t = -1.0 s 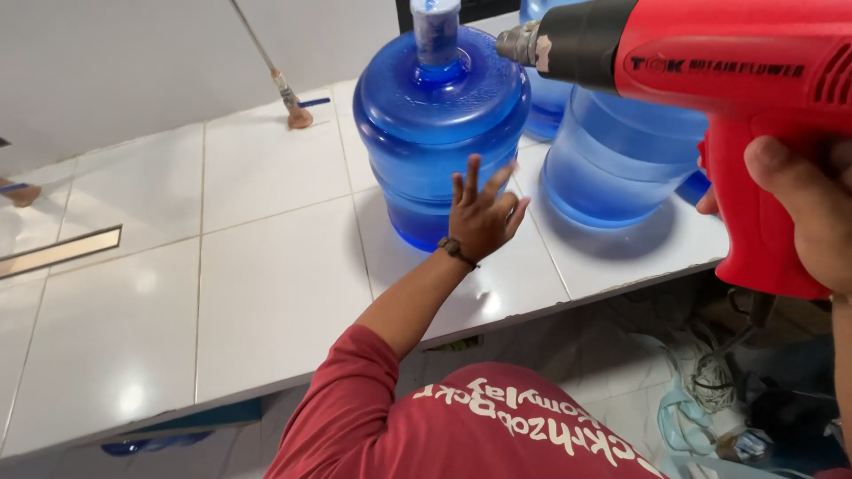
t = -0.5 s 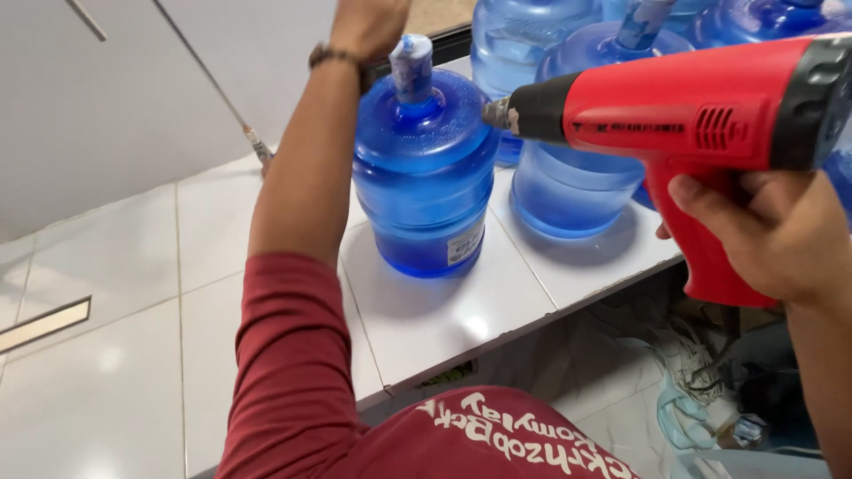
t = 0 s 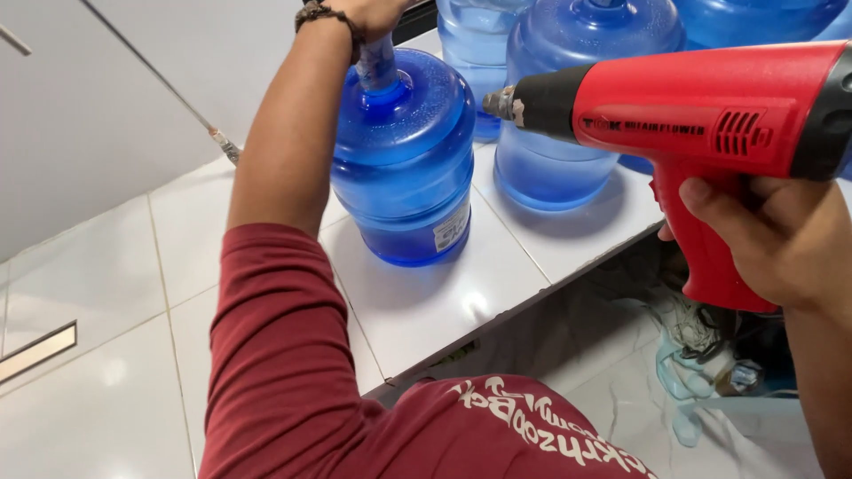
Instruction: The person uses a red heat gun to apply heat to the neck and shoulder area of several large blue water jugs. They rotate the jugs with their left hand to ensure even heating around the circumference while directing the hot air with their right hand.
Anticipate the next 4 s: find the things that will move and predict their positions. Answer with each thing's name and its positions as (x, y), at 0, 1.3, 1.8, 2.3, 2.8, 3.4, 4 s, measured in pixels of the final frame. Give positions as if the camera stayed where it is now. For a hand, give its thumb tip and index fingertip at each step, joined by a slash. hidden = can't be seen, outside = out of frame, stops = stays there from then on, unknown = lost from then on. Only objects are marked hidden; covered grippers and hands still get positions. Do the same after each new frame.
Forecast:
red heat gun: (699, 126) (664, 52) (649, 91) (688, 85) (658, 94) (628, 77) (618, 104)
large blue water jug: (403, 157) (401, 167) (401, 173) (395, 183) (399, 181) (383, 161) (376, 170)
left hand: outside (386, 199)/(341, 133) (355, 149)/(337, 125) (445, 203)/(363, 187) (451, 205)/(378, 196) (376, 195)/(321, 147) (298, 140)/(293, 112)
right hand: (686, 188)/(678, 173) (675, 97)/(652, 97) (660, 128)/(640, 110) (705, 135)/(663, 115) (669, 137)/(643, 128) (627, 121)/(612, 91) (621, 150)/(603, 122)

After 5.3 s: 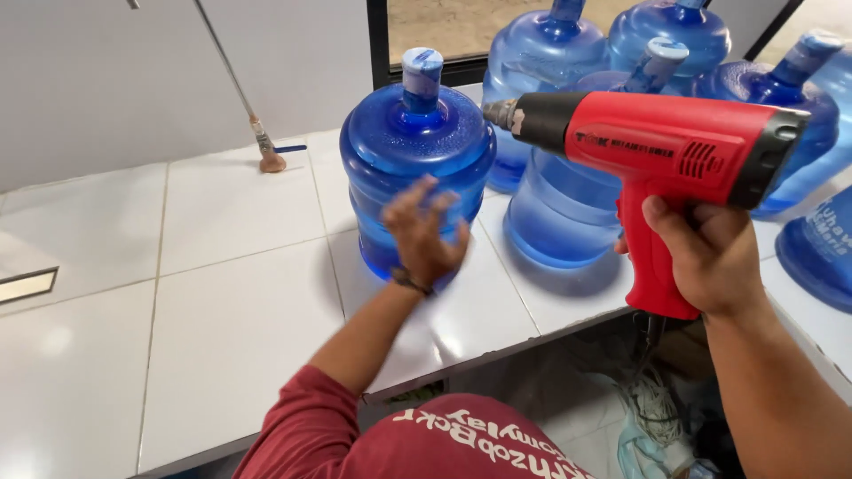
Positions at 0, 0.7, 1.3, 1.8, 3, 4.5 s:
red heat gun: (659, 160) (660, 188) (676, 200) (689, 159) (697, 224) (693, 262)
large blue water jug: (419, 177) (412, 189) (408, 189) (440, 171) (437, 196) (425, 206)
left hand: (457, 214)/(452, 189) (361, 133)/(367, 124) (471, 215)/(451, 193) (481, 205)/(472, 169) (488, 228)/(452, 216) (472, 247)/(428, 213)
right hand: (647, 200)/(634, 192) (654, 245)/(660, 192) (665, 241)/(648, 212) (671, 207)/(664, 190) (698, 268)/(666, 239) (676, 312)/(670, 253)

